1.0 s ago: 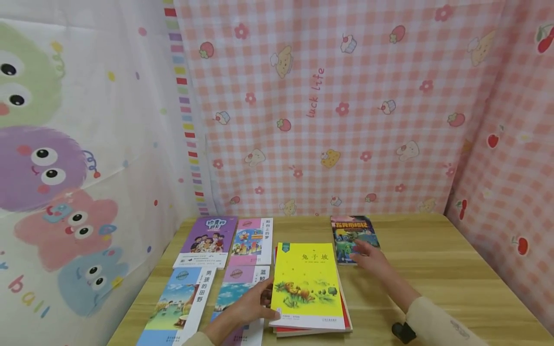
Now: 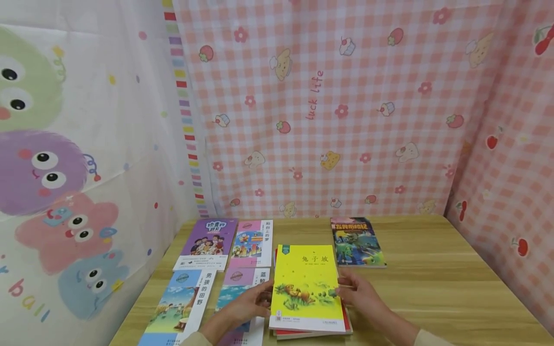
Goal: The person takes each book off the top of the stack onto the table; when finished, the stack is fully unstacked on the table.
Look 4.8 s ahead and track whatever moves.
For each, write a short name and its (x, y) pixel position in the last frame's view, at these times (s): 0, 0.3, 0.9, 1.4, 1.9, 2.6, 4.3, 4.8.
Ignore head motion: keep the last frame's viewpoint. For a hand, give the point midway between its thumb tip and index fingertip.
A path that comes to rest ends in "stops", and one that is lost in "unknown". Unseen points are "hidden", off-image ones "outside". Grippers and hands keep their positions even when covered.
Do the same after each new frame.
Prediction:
yellow book: (306, 285) (306, 285) (314, 284) (316, 284) (321, 286) (330, 278) hidden hidden
right hand: (334, 276) (334, 279) (334, 282) (337, 286) (344, 287) (352, 274) unknown

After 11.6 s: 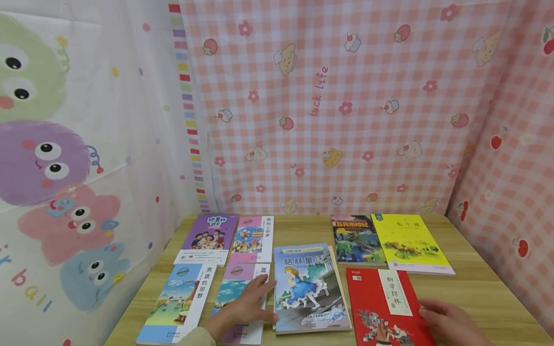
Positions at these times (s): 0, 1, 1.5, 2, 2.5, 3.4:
right hand: (409, 300) (344, 277) (337, 275) stops

